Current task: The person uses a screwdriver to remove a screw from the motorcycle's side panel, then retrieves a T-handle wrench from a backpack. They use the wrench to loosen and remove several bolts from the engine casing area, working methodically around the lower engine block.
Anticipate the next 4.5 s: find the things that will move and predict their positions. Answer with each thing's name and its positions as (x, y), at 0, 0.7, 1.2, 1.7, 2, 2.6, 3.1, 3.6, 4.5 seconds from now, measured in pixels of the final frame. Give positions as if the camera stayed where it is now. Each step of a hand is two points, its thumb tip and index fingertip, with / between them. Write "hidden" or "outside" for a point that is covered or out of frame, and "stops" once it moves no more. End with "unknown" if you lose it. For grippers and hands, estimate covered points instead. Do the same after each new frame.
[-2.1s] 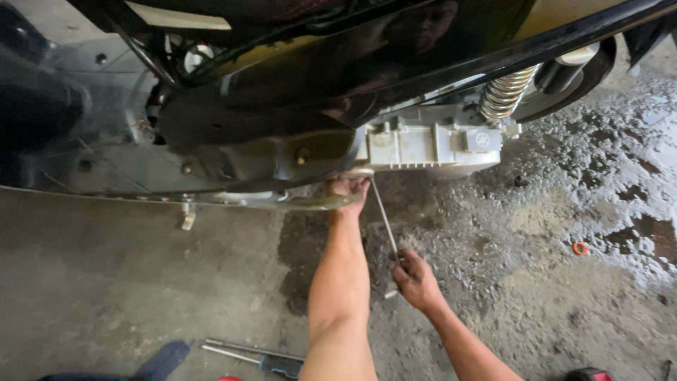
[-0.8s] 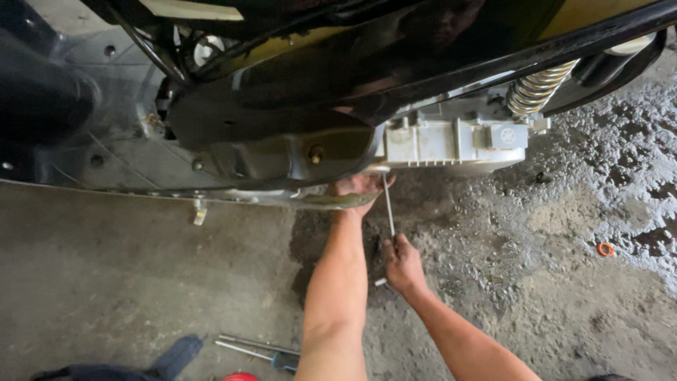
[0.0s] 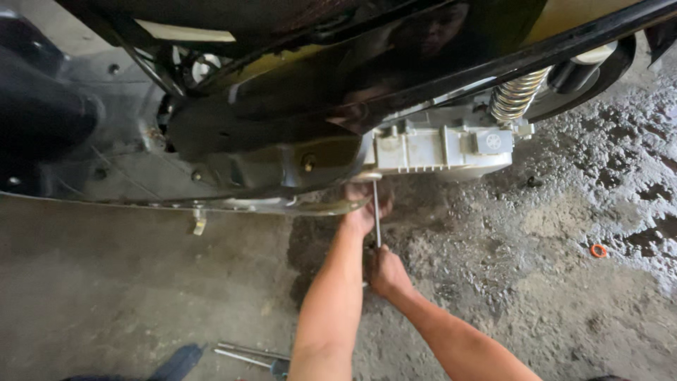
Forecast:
left hand: (359, 171)/(380, 173) (392, 237)/(370, 243) (377, 233)/(365, 226) (390, 212)/(378, 200) (387, 206)/(372, 191) (387, 189)/(370, 177) (390, 180)/(375, 170) (388, 177)/(381, 176) (387, 173)/(388, 175)
right hand: (376, 249)/(374, 256) (365, 255)/(356, 259) (374, 274)/(373, 273) (374, 262)/(368, 270) (368, 260)/(366, 264) (363, 250)/(369, 252) (371, 251)/(370, 254) (363, 254)/(360, 255) (365, 249)/(365, 250)

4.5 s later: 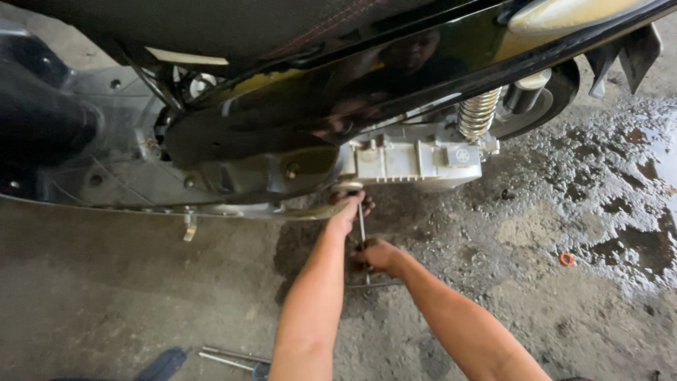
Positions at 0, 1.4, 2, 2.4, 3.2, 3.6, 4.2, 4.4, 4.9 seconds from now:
metal T-handle wrench: (363, 238) (359, 238) (366, 240) (364, 240) (368, 244) (408, 283) (470, 332) stops
left hand: (370, 184)/(371, 186) (354, 183)/(364, 179) (320, 174)/(336, 163) (324, 176)/(339, 165) (324, 176)/(341, 166) (343, 199)/(343, 197) (290, 275)/(284, 284) (246, 316)/(244, 327) (202, 363)/(187, 373)
right hand: (349, 256)/(349, 257) (351, 249)/(345, 246) (356, 253)/(356, 252) (357, 256)/(361, 255) (362, 263)/(363, 262) (412, 315)/(418, 312) (436, 198)/(432, 196) (444, 163)/(432, 179) (456, 175)/(441, 181)

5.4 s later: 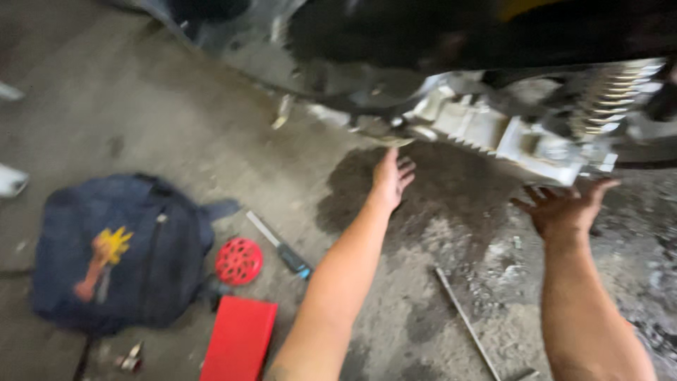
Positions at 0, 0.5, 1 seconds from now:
left hand: (391, 137)/(401, 144) (376, 105)/(385, 106) (368, 98)/(375, 99)
right hand: (626, 180)/(572, 174) (593, 169)/(559, 164) (567, 166)/(547, 160)

